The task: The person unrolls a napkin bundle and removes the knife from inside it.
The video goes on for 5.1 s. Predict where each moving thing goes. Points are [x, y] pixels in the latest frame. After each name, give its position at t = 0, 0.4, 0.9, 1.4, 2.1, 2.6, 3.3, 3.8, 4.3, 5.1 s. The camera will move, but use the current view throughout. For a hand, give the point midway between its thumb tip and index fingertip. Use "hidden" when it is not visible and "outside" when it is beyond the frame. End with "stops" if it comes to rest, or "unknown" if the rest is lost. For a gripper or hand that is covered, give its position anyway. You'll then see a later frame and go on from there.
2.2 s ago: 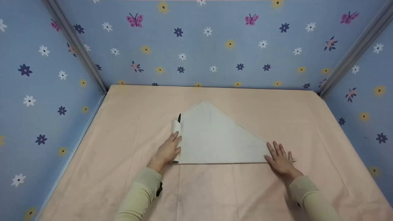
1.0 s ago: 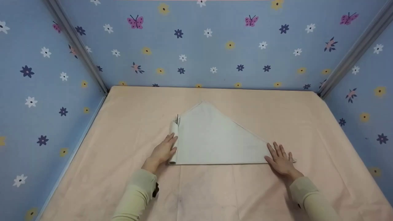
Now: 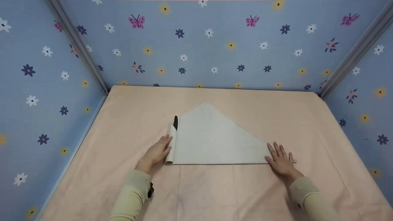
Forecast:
dark table knife: [176, 123] [175, 124] [176, 124] [175, 124] [175, 125] [175, 125] [174, 125] [172, 125] [170, 126] [168, 126]

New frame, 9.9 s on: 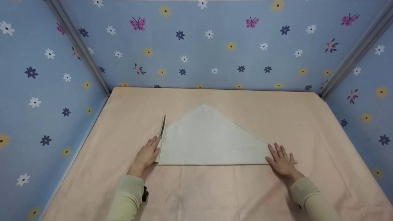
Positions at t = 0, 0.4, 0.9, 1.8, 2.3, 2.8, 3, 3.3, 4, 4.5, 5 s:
dark table knife: [163, 129] [162, 130] [161, 130] [160, 131] [160, 131] [159, 131] [159, 131] [158, 131] [156, 131] [154, 133] [153, 132]

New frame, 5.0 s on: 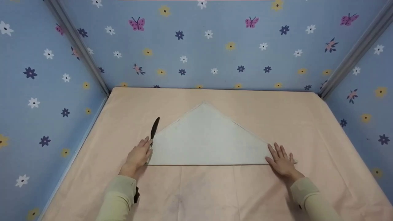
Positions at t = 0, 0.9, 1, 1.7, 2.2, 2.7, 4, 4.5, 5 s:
dark table knife: [153, 133] [153, 132] [153, 132] [152, 132] [151, 132] [150, 132] [146, 133] stops

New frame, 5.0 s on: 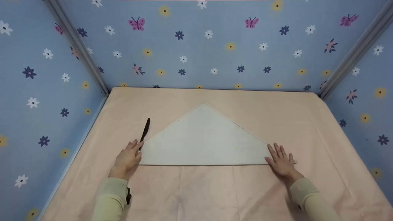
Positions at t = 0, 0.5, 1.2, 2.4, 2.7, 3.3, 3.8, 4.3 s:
dark table knife: [144, 134] [143, 135] [138, 136] [138, 137] [138, 137] [137, 139] stops
left hand: [137, 144] [135, 143] [130, 144] [129, 146] [129, 146] [130, 149] [126, 149] [118, 147]

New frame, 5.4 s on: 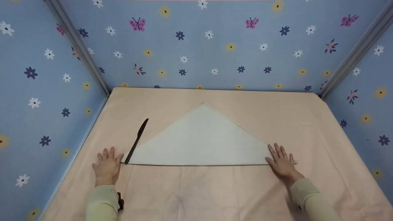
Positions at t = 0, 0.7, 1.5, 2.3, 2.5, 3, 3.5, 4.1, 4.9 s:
left hand: [114, 148] [108, 146] [112, 146] [123, 149] [125, 149] [127, 148] stops

